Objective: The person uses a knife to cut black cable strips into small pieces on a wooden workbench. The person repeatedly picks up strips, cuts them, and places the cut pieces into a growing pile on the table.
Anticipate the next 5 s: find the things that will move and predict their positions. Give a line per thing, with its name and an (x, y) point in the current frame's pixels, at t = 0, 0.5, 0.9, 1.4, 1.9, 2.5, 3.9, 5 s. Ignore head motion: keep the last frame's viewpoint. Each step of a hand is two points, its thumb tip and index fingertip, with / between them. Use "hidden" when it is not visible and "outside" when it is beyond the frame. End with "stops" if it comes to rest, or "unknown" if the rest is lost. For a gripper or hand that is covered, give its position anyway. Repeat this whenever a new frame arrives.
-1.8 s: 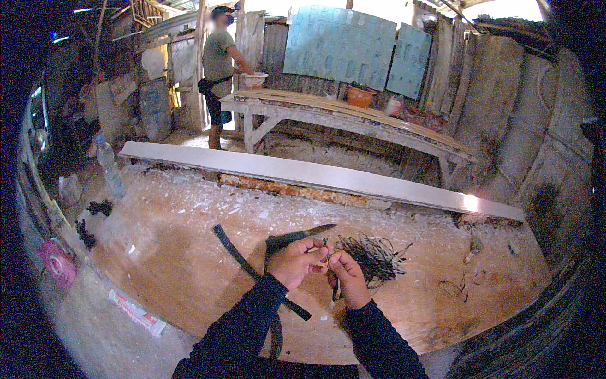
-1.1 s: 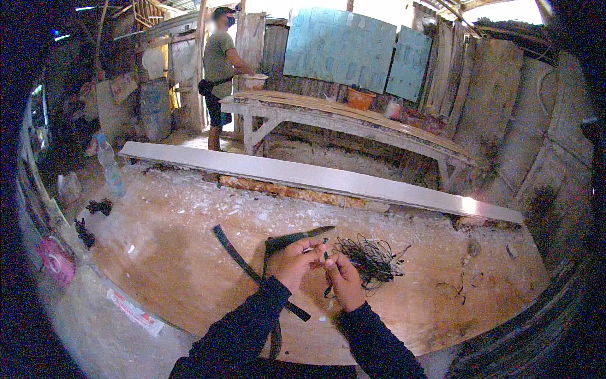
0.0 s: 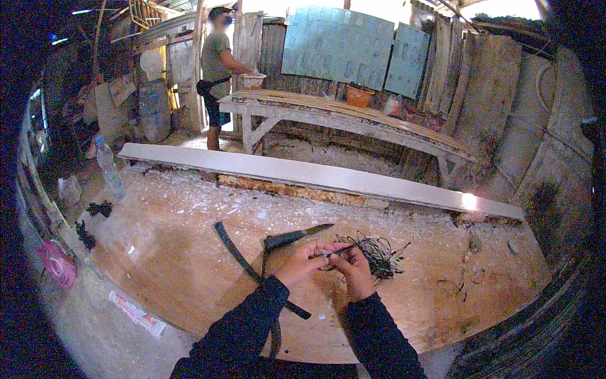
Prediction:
thin black strip split into strands: (341, 250) (344, 244) (338, 243) (349, 267) (317, 247) (316, 257) (303, 257) (328, 266)
left hand: (329, 260)/(331, 250) (326, 256)/(322, 246) (323, 250)/(316, 232) (342, 285)/(351, 261) (300, 237)/(298, 231) (307, 245)/(306, 233) (296, 240)/(291, 237) (319, 264)/(319, 253)
right hand: (335, 255)/(336, 247) (375, 239)/(369, 236) (350, 251)/(353, 244) (358, 248)/(361, 236) (334, 260)/(333, 259) (321, 281)/(325, 277) (318, 281)/(312, 276) (334, 268)/(342, 264)

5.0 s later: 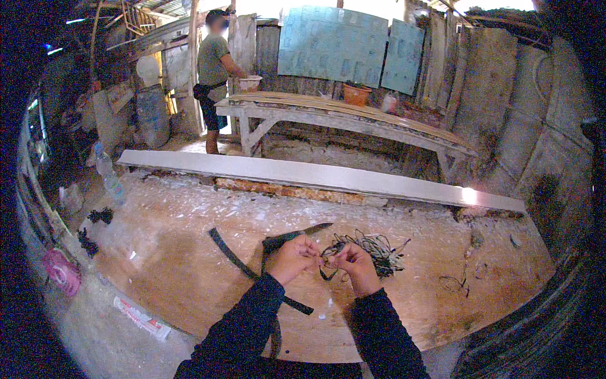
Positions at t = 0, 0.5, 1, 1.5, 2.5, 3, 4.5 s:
thin black strip split into strands: (327, 262) (338, 253) (310, 253) (319, 257) (344, 257) (311, 247) (324, 258)
left hand: (318, 260)/(318, 250) (326, 261)/(324, 246) (301, 236)/(296, 230) (311, 249)/(313, 238) (335, 278)/(337, 257) (300, 238)/(296, 236) (318, 257)/(317, 255)
right hand: (333, 264)/(340, 260) (359, 241)/(360, 233) (324, 266)/(318, 264) (325, 274)/(326, 270) (353, 240)/(351, 237) (327, 260)/(322, 259) (329, 267)/(335, 261)

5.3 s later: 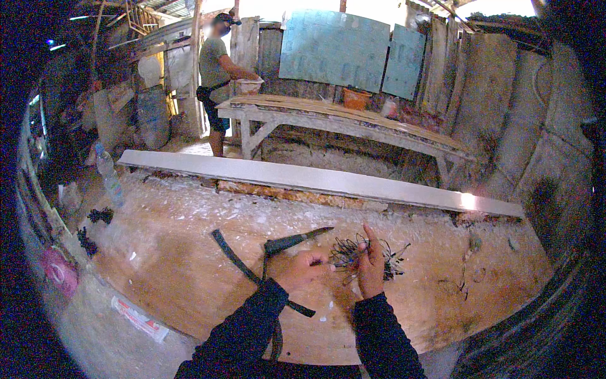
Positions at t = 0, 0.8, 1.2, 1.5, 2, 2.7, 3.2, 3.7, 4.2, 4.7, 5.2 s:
thin black strip split into strands: (343, 262) (325, 260) (324, 257) (328, 267) (337, 261) (330, 250) (308, 266) (317, 269) (327, 265) (347, 267) (336, 252)
left hand: (334, 267)/(324, 271) (316, 252)/(312, 253) (317, 251)/(313, 253) (321, 258)/(318, 259) (329, 272)/(324, 269) (313, 251)/(307, 254) (309, 249)/(304, 248) (313, 255)/(310, 253) (321, 262)/(319, 260) (342, 286)/(338, 286) (322, 255)/(318, 256)
right hand: (361, 241)/(362, 230) (337, 267)/(333, 260) (339, 269)/(330, 259) (336, 276)/(332, 271) (345, 254)/(352, 243) (344, 255)/(347, 253) (316, 287)/(309, 284) (323, 284)/(320, 281) (334, 265)/(338, 265) (354, 253)/(353, 244) (350, 247)/(352, 245)

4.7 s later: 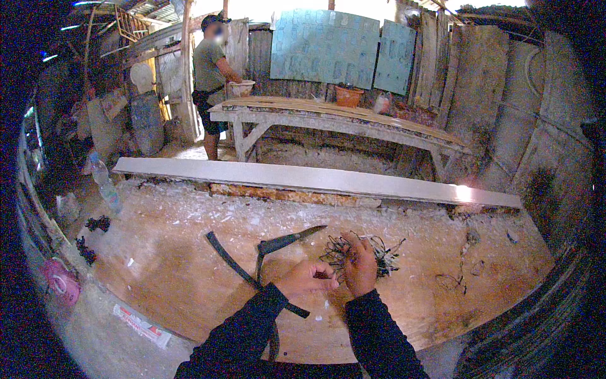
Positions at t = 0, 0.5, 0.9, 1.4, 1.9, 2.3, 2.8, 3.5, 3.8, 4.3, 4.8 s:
thin black strip split into strands: (341, 265) (330, 251) (321, 259) (314, 266) (323, 260) (328, 263) (338, 269) (294, 264) (305, 268) (335, 267) (331, 260)
left hand: (337, 285)/(334, 285) (316, 254)/(313, 255) (312, 256)/(309, 255) (309, 259)/(306, 257) (313, 265)/(311, 264) (320, 272)/(319, 270) (336, 292)/(328, 291) (291, 246)/(285, 246) (300, 255)/(298, 254) (330, 289)/(326, 288) (321, 271)/(320, 274)
right hand: (348, 251)/(347, 242) (343, 245)/(346, 243) (329, 260)/(325, 253) (327, 271)/(319, 265) (330, 260)/(333, 250) (330, 262)/(334, 250) (346, 254)/(338, 245) (308, 282)/(304, 280) (313, 287)/(313, 285) (343, 253)/(344, 249) (342, 250)/(342, 247)

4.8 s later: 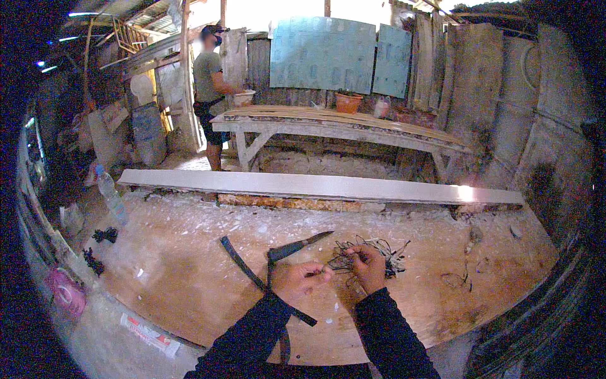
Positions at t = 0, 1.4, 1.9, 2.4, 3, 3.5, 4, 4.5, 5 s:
thin black strip split into strands: (339, 263) (375, 251) (366, 252) hidden hidden hidden hidden hidden hidden
long black folded strip: (284, 339) (277, 314) (274, 283) (308, 271) (319, 273) (320, 272) (320, 272) (320, 275) (317, 271)
left hand: (329, 275)/(329, 278) (277, 286)/(259, 283) (279, 282)/(268, 287) (307, 257)/(304, 259) (311, 264)/(312, 263) (313, 267)/(313, 267) (315, 269)/(316, 269) (313, 266)/(314, 266) (308, 264)/(305, 265)
right hand: (349, 254)/(348, 251) (375, 254)/(378, 252) (365, 254)/(366, 247) (313, 281)/(313, 274) (317, 277)/(321, 266) (321, 276)/(324, 269) (326, 271)/(325, 269) (330, 267)/(327, 268) (324, 270)/(325, 270)

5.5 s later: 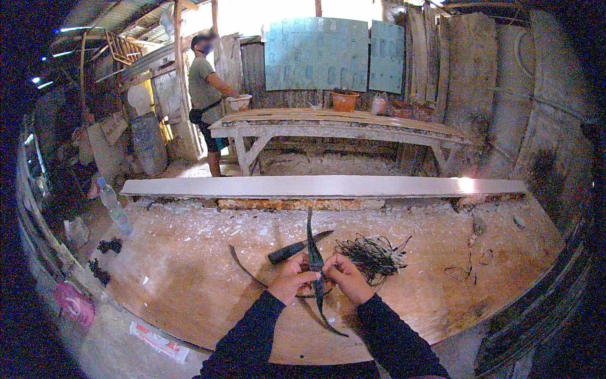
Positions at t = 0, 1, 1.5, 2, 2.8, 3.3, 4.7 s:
long black folded strip: (317, 272) (321, 272) (319, 264) (325, 261) (325, 259) (318, 250) (309, 284)
left hand: (319, 274)/(316, 264) (322, 274)/(321, 265) (318, 268)/(318, 260) (321, 273)/(321, 260) (322, 278)/(323, 258) (316, 270)/(314, 255) (305, 259)/(304, 254)
right hand: (325, 269)/(325, 269) (325, 272)/(330, 262) (321, 275)/(325, 264) (327, 272)/(334, 262) (327, 274)/(330, 258) (324, 279)/(326, 261) (316, 318)/(308, 304)

